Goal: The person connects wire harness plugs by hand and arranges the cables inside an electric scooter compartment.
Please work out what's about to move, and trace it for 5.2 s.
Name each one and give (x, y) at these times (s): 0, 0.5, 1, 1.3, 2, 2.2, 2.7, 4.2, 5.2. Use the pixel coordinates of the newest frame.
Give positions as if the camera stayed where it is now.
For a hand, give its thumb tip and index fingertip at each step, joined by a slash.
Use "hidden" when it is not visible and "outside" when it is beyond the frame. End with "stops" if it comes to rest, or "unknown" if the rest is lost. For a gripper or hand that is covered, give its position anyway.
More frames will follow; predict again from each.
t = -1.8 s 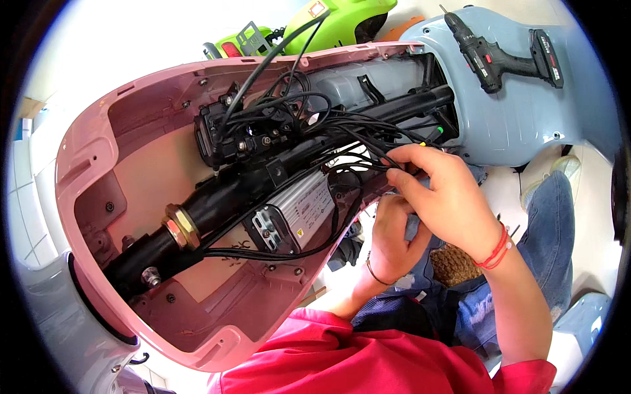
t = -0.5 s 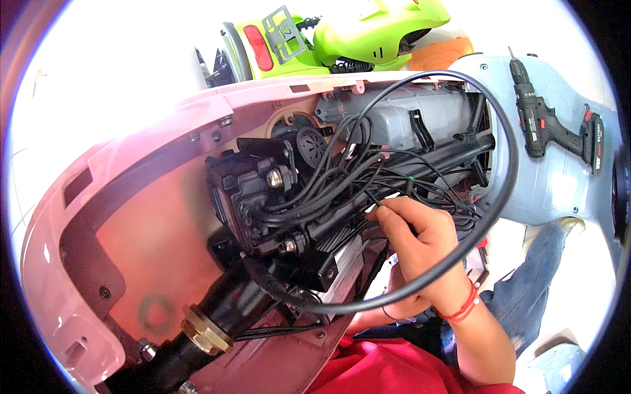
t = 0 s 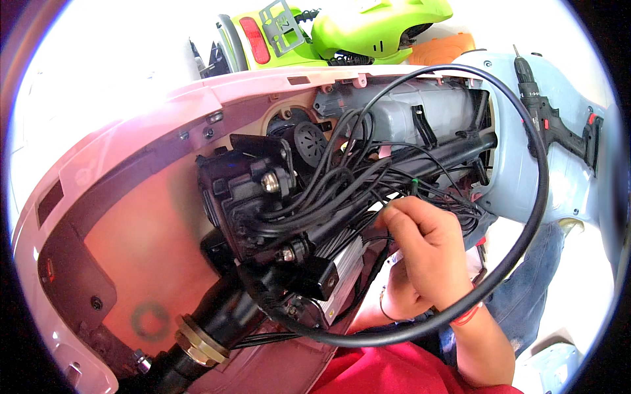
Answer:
black cable with green plug and yellow tag: (414, 187) (424, 154) (431, 127) (419, 123) (426, 133) (428, 137) (442, 143) (533, 172) (491, 198)
black cable with red-lined socket: hidden hidden (436, 276) (436, 283) (432, 285) (430, 286) (428, 288) (412, 283) (423, 262)
black cable with plain black socket: hidden hidden hidden hidden hidden hidden hidden (450, 200) (438, 213)
bundle of black cables: (404, 192) (399, 189) (379, 185) (369, 180) (371, 183) (367, 187) (363, 188) (423, 185) (423, 185)
left hand: (448, 285)/(451, 265) (443, 276)/(443, 268) (441, 289)/(440, 283) (440, 296)/(436, 289) (438, 295)/(439, 287) (438, 295)/(440, 286) (437, 295)/(439, 288) (430, 296)/(428, 283) (433, 274)/(429, 247)
right hand: (393, 215)/(384, 218) (424, 196)/(415, 212) (388, 177)/(386, 162) (376, 163)/(382, 156) (402, 195)/(383, 164) (397, 195)/(382, 174) (380, 179)/(378, 164) (486, 223)/(490, 207) (453, 231)/(455, 217)

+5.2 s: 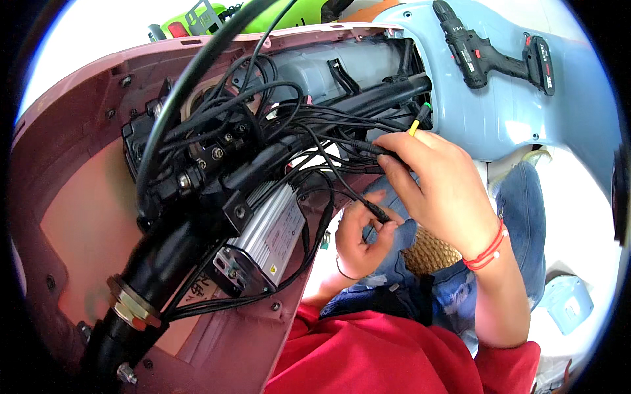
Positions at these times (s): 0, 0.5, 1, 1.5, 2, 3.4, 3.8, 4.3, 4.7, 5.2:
black cable with green plug and yellow tag: (422, 115) (407, 148) (390, 199) (383, 205) (432, 166) (503, 173) (483, 181) (438, 194) (448, 177) hidden
black cable with red-lined socket: (377, 212) (374, 214) (379, 217) (385, 219) (392, 223) (347, 217) (372, 203) (375, 197) (374, 201) (362, 219)
black cable with plain black socket: (370, 148) (364, 173) (365, 185) (363, 191) (351, 180) hidden hidden hidden hidden hidden
left hand: (392, 223)/(377, 193) (343, 170)/(358, 146) (336, 171)/(358, 172) (325, 175)/(355, 173) (308, 168)/(347, 143) (364, 216)/(357, 186) (373, 185)/(361, 152) (378, 176)/(368, 148) (376, 179)/(373, 155) (365, 205)/(358, 174)
right hand: (392, 162)/(391, 149) (378, 190)/(383, 184) (374, 202)/(374, 193) (381, 212)/(370, 200) (430, 182)/(417, 160) (518, 149)/(499, 132) (506, 156)/(502, 133) (425, 230)/(416, 212) (428, 217)/(421, 206) (415, 114)/(409, 97)

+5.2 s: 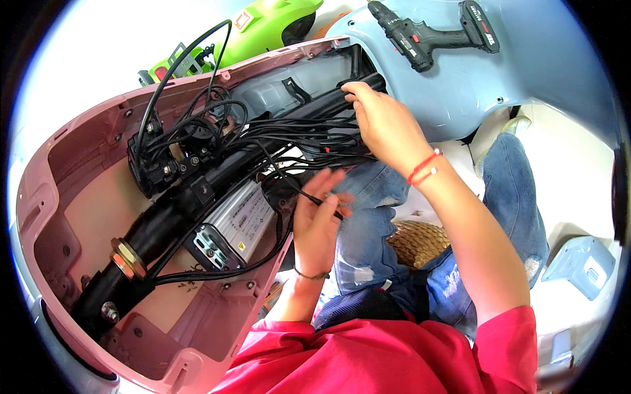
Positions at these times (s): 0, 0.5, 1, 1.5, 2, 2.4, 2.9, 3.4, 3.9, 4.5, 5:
black cable with green plug and yellow tag: hidden hidden hidden (369, 60) (414, 63) (402, 89) (407, 115) (328, 135) (366, 137) (378, 112) (383, 109)
black cable with red-lined socket: (332, 212) (325, 216) (322, 217) (321, 213) (319, 214) (319, 213) (320, 212) (301, 190) hidden hidden hidden
left hand: (331, 197)/(323, 172) (338, 225)/(309, 192) (334, 224)/(305, 197) (332, 219)/(305, 193) (329, 219)/(305, 193) (332, 219)/(305, 195) (332, 220)/(308, 194) (335, 217)/(317, 197) (345, 218)/(325, 196) (364, 213)/(366, 206) (360, 215)/(364, 207)
right hand: (361, 107)/(354, 94) (322, 144)/(334, 139) (321, 138)/(336, 136) (335, 68)/(343, 60) (412, 78)/(410, 58) (407, 113)/(401, 83) (417, 136)/(412, 129) (307, 184)/(293, 174) (323, 160)/(334, 161) (368, 140)/(369, 132) (390, 129)/(392, 122)

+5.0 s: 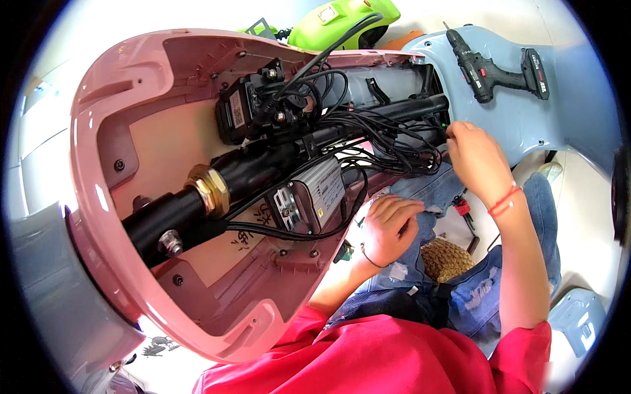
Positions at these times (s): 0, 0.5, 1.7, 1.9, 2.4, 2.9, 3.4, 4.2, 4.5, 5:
black cable with green plug and yellow tag: (439, 129) (442, 124) (442, 124) (442, 124) (448, 132) (448, 119) (446, 103) (442, 109) (384, 132) (345, 151)
left hand: (412, 216)/(418, 209) (406, 241)/(410, 231) (406, 221)/(412, 216) (405, 221)/(411, 216) (403, 217)/(409, 213) (401, 214)/(407, 210) (399, 213)/(404, 210) (402, 214)/(406, 210) stops
right hand: (454, 145)/(456, 139) (358, 234)/(347, 211) (401, 163)/(415, 131) (419, 165)/(424, 142) (452, 138)/(457, 135) (414, 140)/(406, 123) (446, 114)/(452, 107) (438, 114)/(442, 115) (379, 151)/(381, 150) (345, 173)/(344, 168)

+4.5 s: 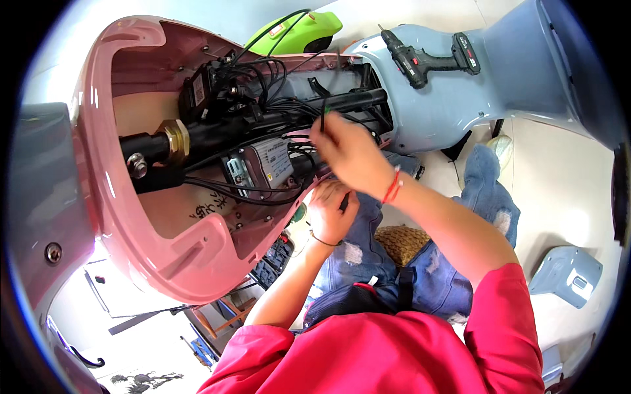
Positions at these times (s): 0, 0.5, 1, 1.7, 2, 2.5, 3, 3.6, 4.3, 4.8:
black cable with green plug and yellow tag: (323, 118) (292, 144) hidden hidden hidden (376, 156) (379, 150) (323, 148) (337, 168) (341, 166)
bundle of black cables: (306, 120) (306, 120) (306, 120) (306, 120) (306, 120) (306, 120) (306, 120) (306, 120) (331, 133) (328, 135)
left hand: (351, 194)/(352, 189) (355, 197)/(354, 191) (350, 203)/(347, 194) (366, 202)/(364, 182) (369, 140)/(359, 123) (355, 150)/(349, 133) (358, 206)/(357, 186) (330, 194)/(330, 179) (320, 172)/(323, 158) (319, 161)/(324, 151)
right hand: (320, 133)/(322, 134) (293, 163)/(292, 160) (293, 168)/(291, 170) (304, 163)/(317, 180) (309, 186)/(312, 169) (372, 203)/(375, 179) (371, 155)/(379, 155) (326, 147)/(317, 163) (363, 145)/(371, 117) (354, 152)/(349, 123)

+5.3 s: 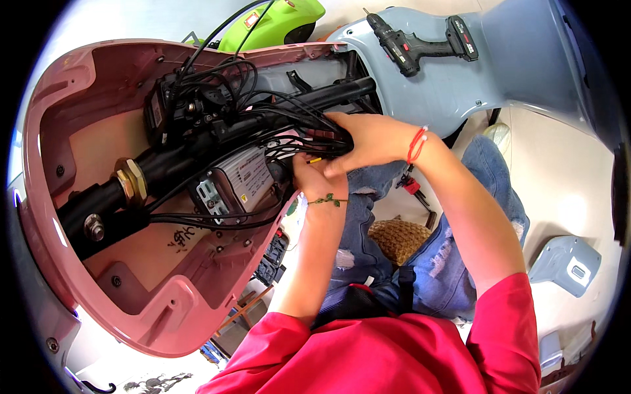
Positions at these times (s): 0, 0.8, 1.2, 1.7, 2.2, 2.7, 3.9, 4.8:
black cable with green plug and yellow tag: (325, 159) (347, 162) (363, 185) hidden hidden hidden (363, 100) (363, 100)
black cable with red-lined socket: hidden hidden hidden hidden hidden (307, 120) (303, 139) (303, 138)
black cable with red plug: hidden hidden hidden (354, 129) (387, 99) (357, 101) (328, 146) (336, 149)
bundle of black cables: (317, 133) (332, 132) (335, 132) (322, 131) stops
left hand: (301, 146)/(315, 127) (323, 159)/(328, 140) (349, 182)/(347, 149) (369, 211)/(379, 182) (390, 201)/(395, 174) (303, 124)/(297, 111) (274, 136)/(292, 126) (280, 136)/(296, 121)
right hand: (339, 170)/(333, 118) (357, 154)/(337, 128) (365, 121)/(349, 113) (359, 111)/(360, 107) (380, 62)/(365, 68) (371, 111)/(372, 97) (336, 151)/(323, 145) (341, 149)/(322, 158)

